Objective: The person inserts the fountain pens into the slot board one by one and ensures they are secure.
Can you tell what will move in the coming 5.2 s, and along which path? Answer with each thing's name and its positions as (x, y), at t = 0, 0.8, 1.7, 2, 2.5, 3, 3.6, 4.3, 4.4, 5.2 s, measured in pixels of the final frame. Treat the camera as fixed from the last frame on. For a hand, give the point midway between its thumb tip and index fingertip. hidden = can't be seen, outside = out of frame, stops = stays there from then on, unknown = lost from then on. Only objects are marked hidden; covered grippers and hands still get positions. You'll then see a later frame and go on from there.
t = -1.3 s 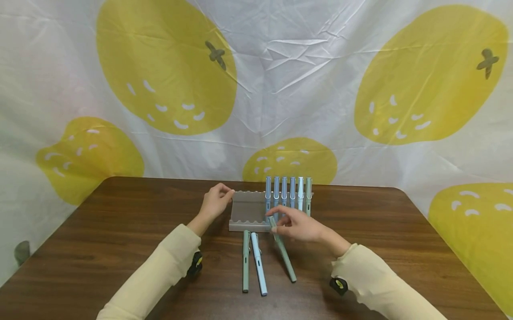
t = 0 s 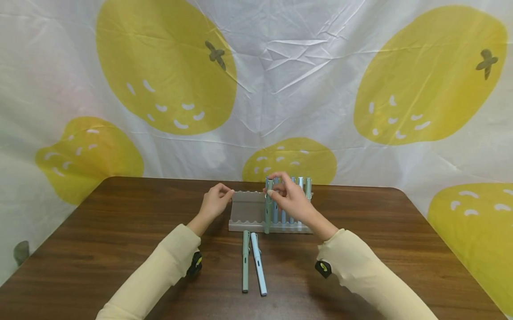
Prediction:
green fountain pen: (269, 206) (265, 196) (261, 202) stops
right hand: (271, 184) (268, 176) (264, 183) (263, 185) (264, 185) (263, 183) (262, 183) (262, 182) (262, 185) (263, 224)

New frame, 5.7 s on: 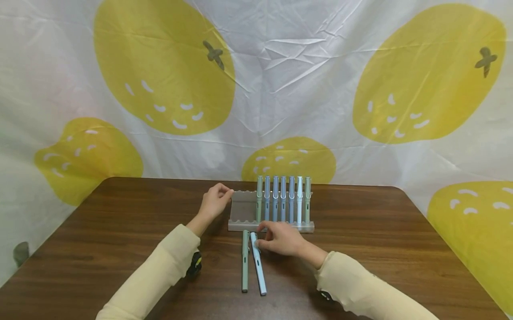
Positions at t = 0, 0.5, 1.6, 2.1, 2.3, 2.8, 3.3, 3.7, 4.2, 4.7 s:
light blue fountain pen: (258, 263) (269, 263) (275, 269) (277, 267) (276, 264) (275, 255) (270, 240) (265, 227) (262, 213) (258, 200)
right hand: (260, 233) (262, 236) (263, 244) (264, 240) (264, 236) (267, 226) (267, 212) (265, 201) (264, 189) (264, 179)

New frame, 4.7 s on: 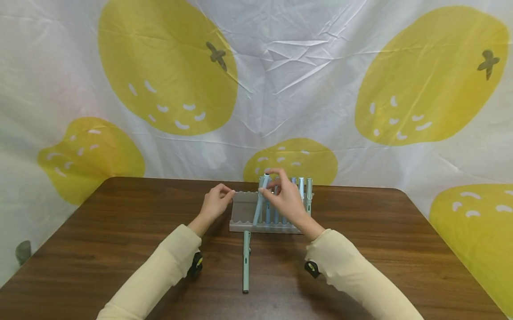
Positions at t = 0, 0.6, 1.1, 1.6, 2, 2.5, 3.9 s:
right hand: (266, 179) (261, 183) stops

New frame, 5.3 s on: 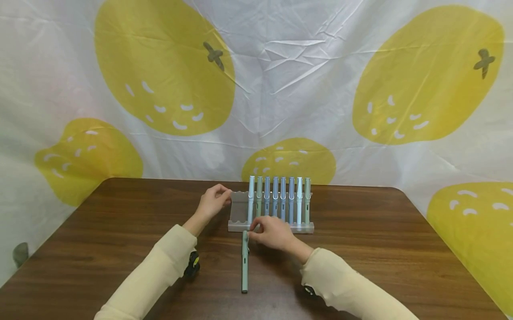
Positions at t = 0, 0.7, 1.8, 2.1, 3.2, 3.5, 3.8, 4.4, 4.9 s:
green fountain pen: (244, 262) (255, 262) (268, 269) (269, 267) (259, 241) (255, 231) (252, 221) (249, 203) (246, 200)
right hand: (252, 228) (252, 234) (253, 243) (252, 238) (253, 210) (252, 202) (252, 194) (254, 180) (253, 178)

